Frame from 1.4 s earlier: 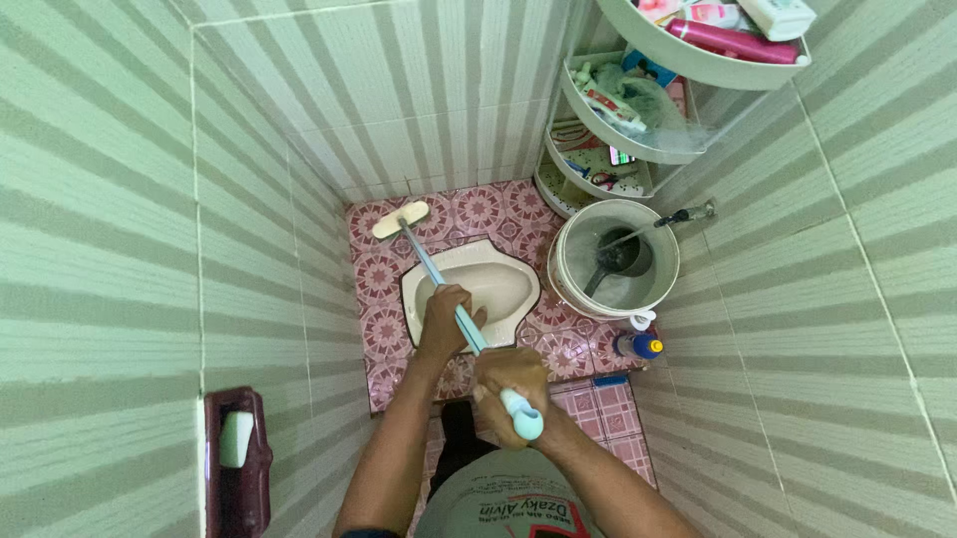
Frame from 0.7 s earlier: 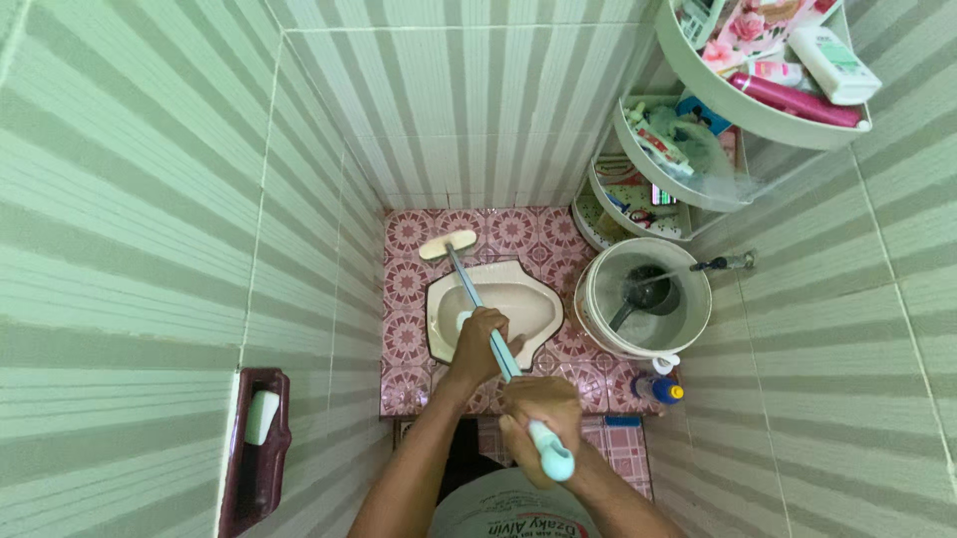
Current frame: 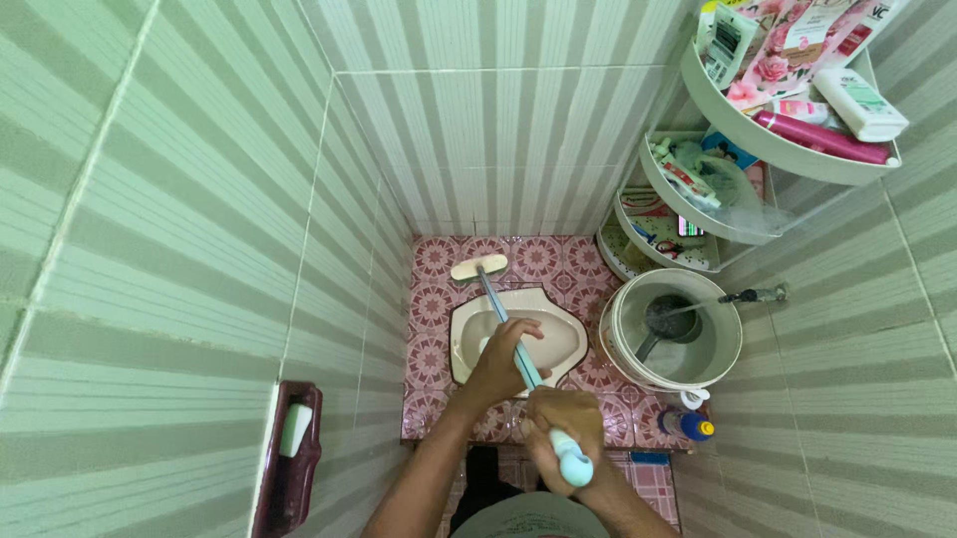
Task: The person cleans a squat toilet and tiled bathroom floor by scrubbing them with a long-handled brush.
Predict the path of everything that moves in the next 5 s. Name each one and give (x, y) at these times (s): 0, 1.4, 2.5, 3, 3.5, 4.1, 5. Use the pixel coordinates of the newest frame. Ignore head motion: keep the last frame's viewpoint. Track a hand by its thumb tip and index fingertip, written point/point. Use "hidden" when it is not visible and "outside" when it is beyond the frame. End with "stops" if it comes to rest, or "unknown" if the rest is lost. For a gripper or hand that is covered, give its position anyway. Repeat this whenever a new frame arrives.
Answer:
long-handled light blue scrub brush: (499, 311) (572, 320) (589, 322) (595, 316) (604, 322) (612, 343) (610, 344)
left hand: (547, 377)/(535, 342) (597, 377)/(574, 368) (612, 382)/(595, 379) (612, 378)/(596, 370) (619, 380)/(603, 374) (636, 403)/(610, 398) (630, 407)/(608, 401)
right hand: (530, 429)/(555, 438) (590, 433)/(612, 452) (607, 445)/(629, 470) (610, 434)/(634, 454) (625, 445)/(651, 471) (632, 474)/(659, 503) (637, 475)/(665, 503)

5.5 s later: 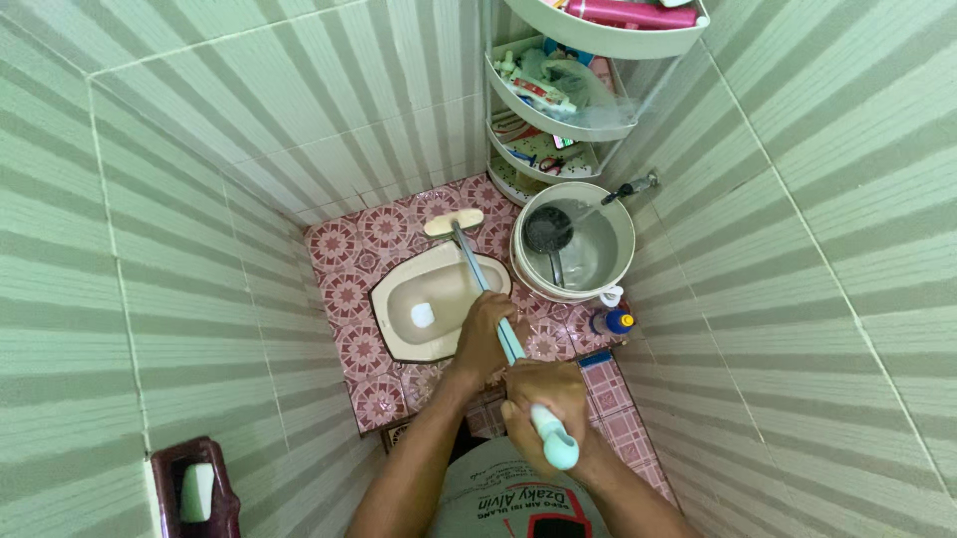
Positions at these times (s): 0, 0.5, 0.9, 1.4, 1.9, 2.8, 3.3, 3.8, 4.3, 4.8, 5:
long-handled light blue scrub brush: (481, 281) (481, 275) (476, 278) (473, 275) (478, 272) (488, 258) (485, 257) (492, 259) (426, 301) (382, 310) (371, 311)
left hand: (525, 324)/(507, 331) (523, 314)/(510, 320) (527, 324)/(501, 323) (515, 320)/(494, 321) (523, 316)/(502, 318) (541, 301)/(517, 301) (536, 302)/(513, 302) (548, 303)/(533, 303) (491, 319)/(474, 328) (454, 329)/(436, 342) (437, 330)/(418, 342)
right hand: (510, 405)/(539, 415) (515, 392)/(546, 405) (511, 401)/(544, 409) (497, 401)/(527, 413) (505, 393)/(533, 406) (532, 363)/(553, 376) (525, 369)/(549, 378) (545, 356)/(562, 374) (516, 405)/(551, 409) (445, 416)/(474, 418) (420, 417)/(444, 421)

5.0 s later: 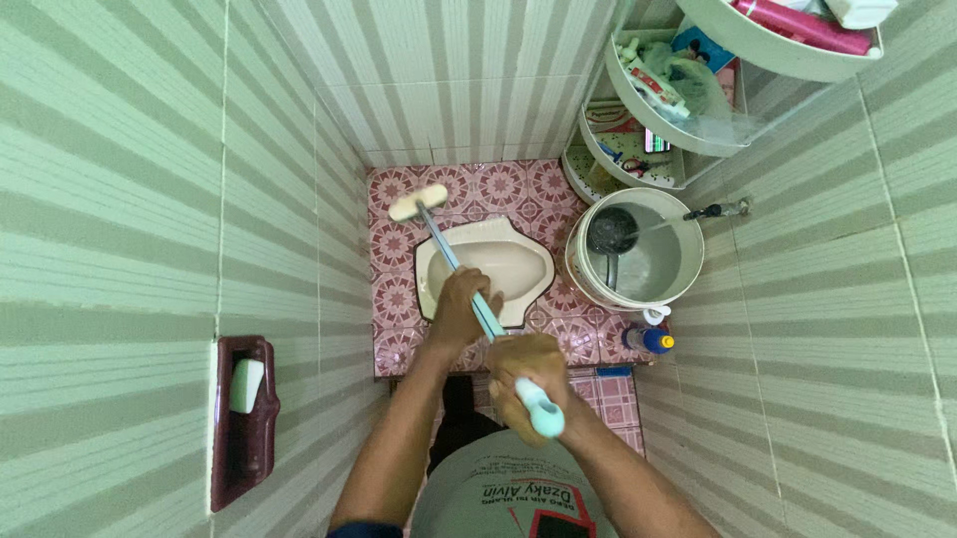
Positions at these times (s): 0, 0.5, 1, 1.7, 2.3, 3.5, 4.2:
long-handled light blue scrub brush: (452, 260) (458, 266) (470, 263) (454, 243) (499, 272) (672, 237) (548, 278)
left hand: (500, 297)/(480, 303) (507, 308)/(489, 315) (521, 307)/(499, 313) (500, 284)/(484, 285) (533, 329)/(509, 327) (682, 284)/(671, 290) (586, 306)/(571, 310)
right hand: (488, 376)/(512, 387) (501, 395)/(529, 403) (523, 392)/(553, 404) (501, 371)/(523, 370) (534, 451)/(561, 462) (771, 360)/(796, 374) (667, 390)/(695, 385)

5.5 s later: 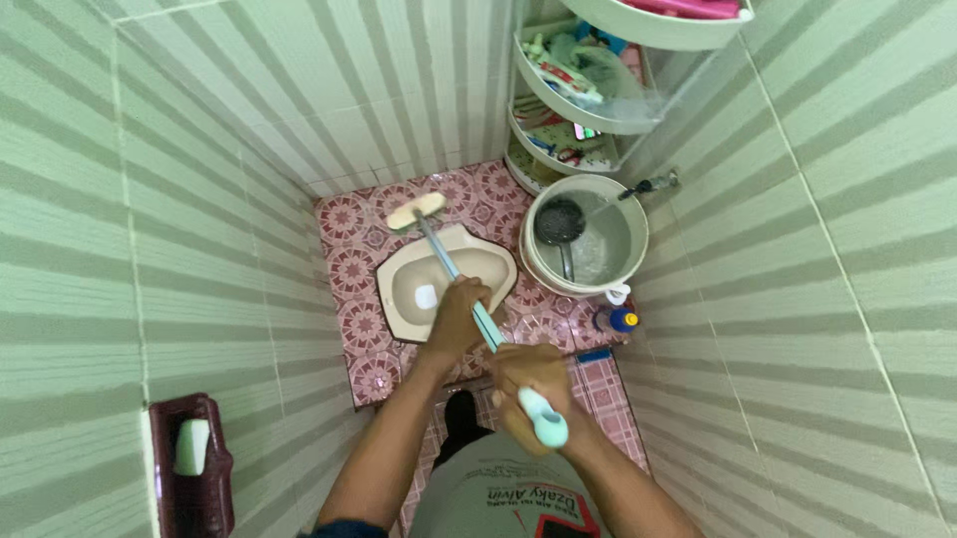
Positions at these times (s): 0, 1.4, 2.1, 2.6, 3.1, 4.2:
long-handled light blue scrub brush: (449, 267) (556, 256) (530, 250) (437, 267) (402, 304) (429, 486)
left hand: (503, 315)/(479, 315) (591, 314)/(583, 315) (577, 295)/(563, 292) (497, 298)/(480, 304) (480, 337)/(454, 341) (497, 473)/(479, 497)
right hand: (499, 398)/(528, 406) (622, 382)/(649, 403) (607, 350)/(633, 369) (522, 370)/(547, 378) (483, 431)/(514, 438) outside

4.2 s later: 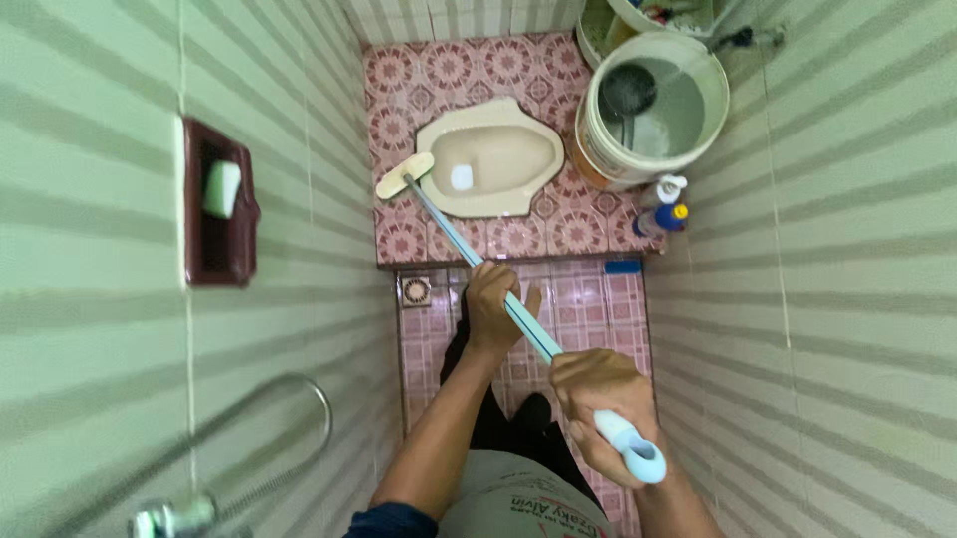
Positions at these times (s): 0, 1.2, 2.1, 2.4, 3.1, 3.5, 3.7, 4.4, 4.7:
long-handled light blue scrub brush: (470, 254) (542, 377) (691, 427) (697, 412) (689, 439) (622, 438) (535, 385) (453, 105) (488, 85)
left hand: (530, 282)/(509, 298) (573, 390)/(552, 392) (680, 448)/(663, 435) (673, 436)/(657, 426) (690, 451)/(665, 442) (653, 437)/(635, 441) (576, 383)/(560, 394) (493, 198)/(472, 132) (534, 173)/(521, 140)
right hand: (575, 434)/(609, 427) outside outside outside outside outside outside (490, 193)/(511, 191) (540, 206)/(567, 195)

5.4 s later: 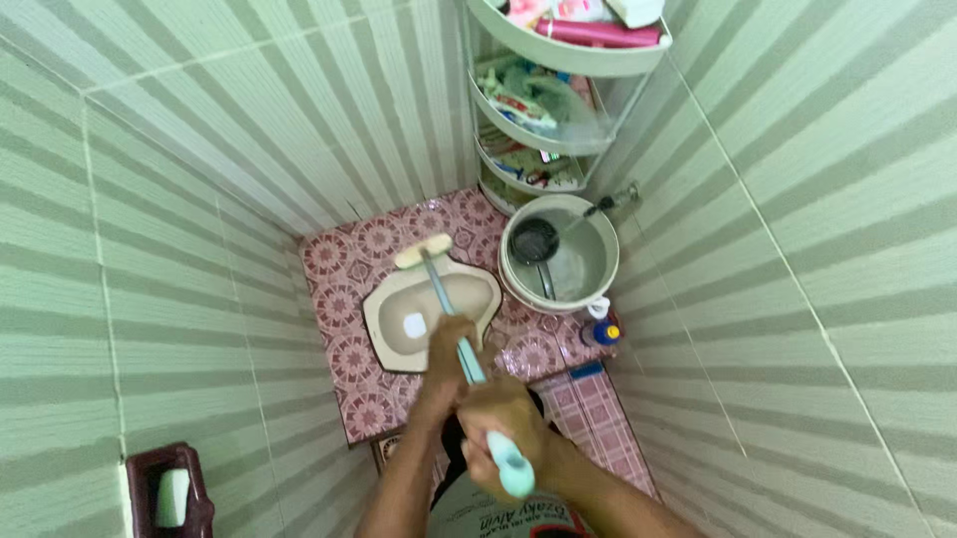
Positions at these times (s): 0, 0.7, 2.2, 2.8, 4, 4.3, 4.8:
long-handled light blue scrub brush: (446, 303) (445, 282) (495, 286) (530, 305) (444, 298) (390, 310) (356, 342)
left hand: (484, 343)/(464, 339) (503, 315)/(486, 321) (535, 334)/(516, 333) (577, 365)/(555, 359) (512, 342)/(484, 341) (462, 337)/(438, 338) (430, 372)/(404, 378)
right hand: (475, 446)/(499, 439) (494, 386)/(516, 385) (542, 425)/(569, 427) (595, 450)/(633, 462) (507, 416)/(540, 420) (460, 408)/(485, 406) (406, 462)/(433, 464)

